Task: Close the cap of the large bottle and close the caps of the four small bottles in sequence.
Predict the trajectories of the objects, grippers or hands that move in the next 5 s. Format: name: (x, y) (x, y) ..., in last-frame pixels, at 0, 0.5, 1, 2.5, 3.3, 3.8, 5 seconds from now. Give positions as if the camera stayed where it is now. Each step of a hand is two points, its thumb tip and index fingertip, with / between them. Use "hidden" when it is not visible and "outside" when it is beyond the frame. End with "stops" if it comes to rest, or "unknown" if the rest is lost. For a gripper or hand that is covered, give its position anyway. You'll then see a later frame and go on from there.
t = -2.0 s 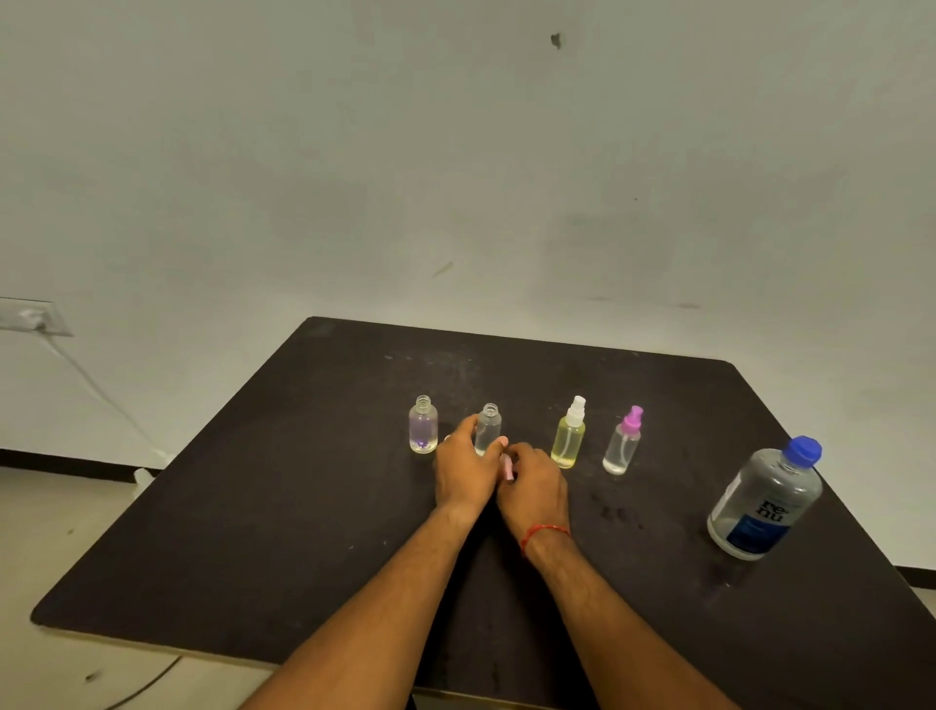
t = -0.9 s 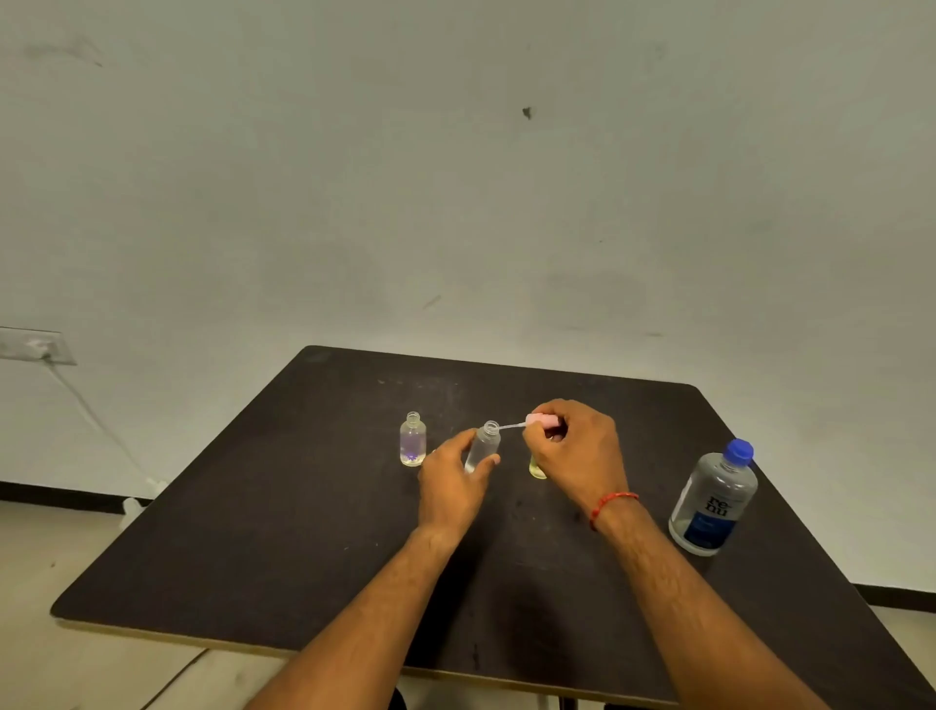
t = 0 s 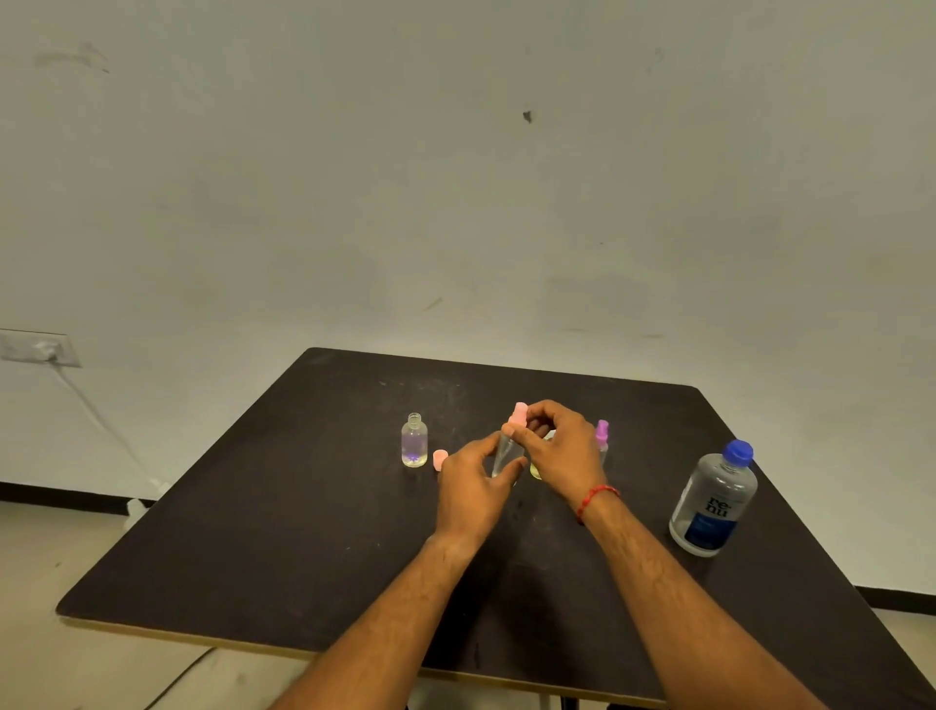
slim clear spray bottle: (506, 454) (511, 451) (513, 451) (515, 451) (517, 460) (512, 460) (491, 442)
light pink spray pump with tube: (516, 419) (519, 415) (518, 417) (522, 415) (517, 420) (516, 425) (493, 421)
left hand: (528, 457)/(518, 432) (529, 453)/(517, 427) (527, 456)/(513, 426) (529, 450)/(516, 424) (529, 458)/(520, 431) (523, 460)/(513, 471) (503, 453)/(491, 426)
right hand: (507, 424)/(518, 418) (512, 426)/(526, 390) (518, 424)/(527, 388) (514, 425)/(527, 382) (519, 426)/(503, 413) (520, 431)/(513, 423) (518, 476)/(524, 445)

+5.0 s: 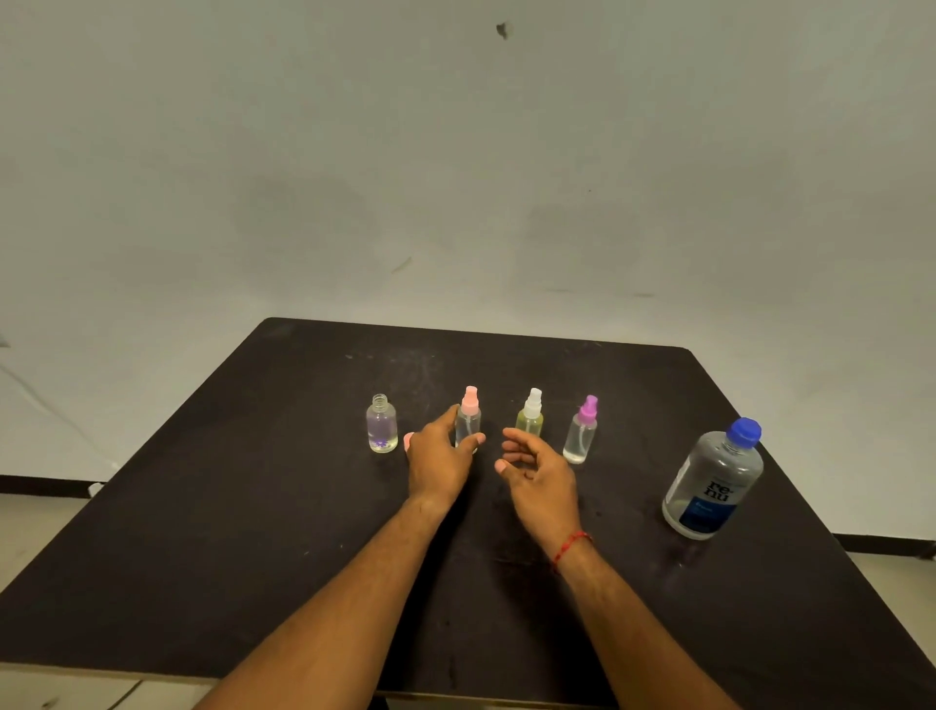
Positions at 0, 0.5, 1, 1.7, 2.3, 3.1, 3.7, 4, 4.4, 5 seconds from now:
small bottle with purple tint: (382, 425) (382, 425) (382, 425) (382, 427) (393, 441) (405, 442) (402, 439) (404, 435) stops
pink screw cap: (408, 441) (408, 441) (408, 441) (412, 424) (404, 408) (410, 402) (404, 401) (406, 399) (408, 400) (413, 401)
left hand: (482, 436)/(468, 405) (406, 433)/(410, 434) (384, 434)/(356, 400) (396, 437)/(381, 408) (413, 449)/(398, 418) (428, 448)/(406, 408) (425, 442)/(406, 410) (426, 442)/(407, 408) (429, 444)/(410, 411) (433, 441)/(415, 409)
right hand: (498, 463)/(504, 428) (453, 468)/(458, 440) (404, 457)/(425, 422) (408, 424)/(411, 417) (409, 415)/(394, 395) (389, 412)/(417, 400) (404, 405)/(407, 373) (406, 410)/(410, 366) (415, 407)/(415, 366) (413, 410)/(421, 370)

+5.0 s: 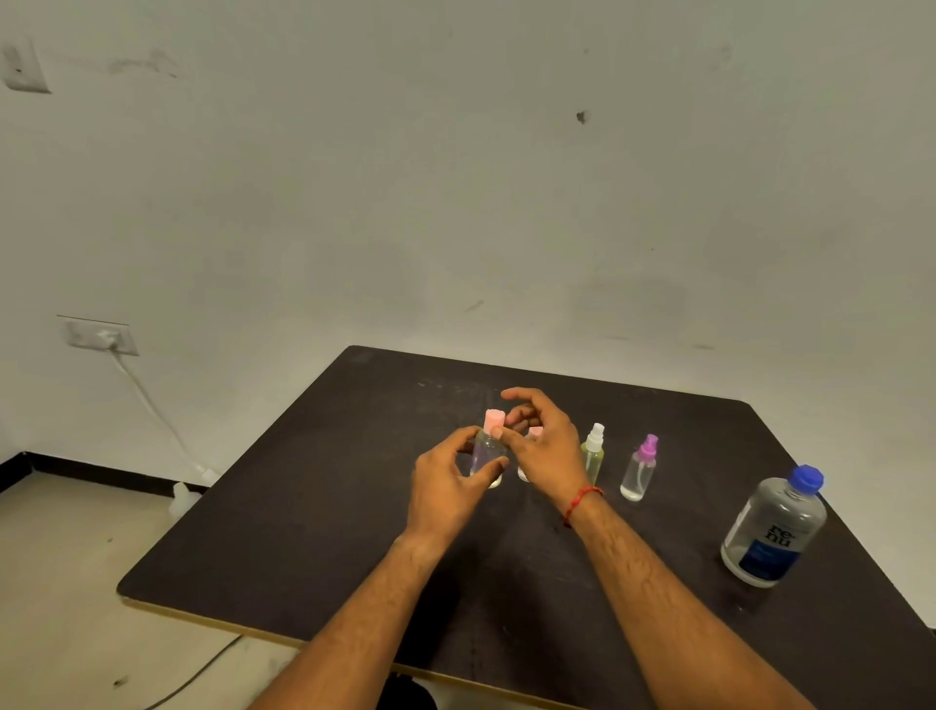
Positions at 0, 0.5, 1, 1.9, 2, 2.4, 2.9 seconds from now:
small bottle with purple tint: (488, 454) (494, 455) (489, 457) (471, 442) stops
pink screw cap: (494, 422) (498, 423) (495, 426) (473, 418) stops
left hand: (509, 459)/(494, 430) (511, 461)/(496, 430) (502, 465)/(500, 435) (485, 451)/(473, 423) (485, 451)/(471, 425) (479, 454)/(467, 430) (468, 453)/(441, 433)
right hand: (493, 429)/(502, 395) (502, 429)/(492, 398) (489, 432)/(490, 408) (513, 478)/(529, 448) (523, 481)/(538, 452) (543, 483)/(555, 458) (558, 478)/(567, 459)

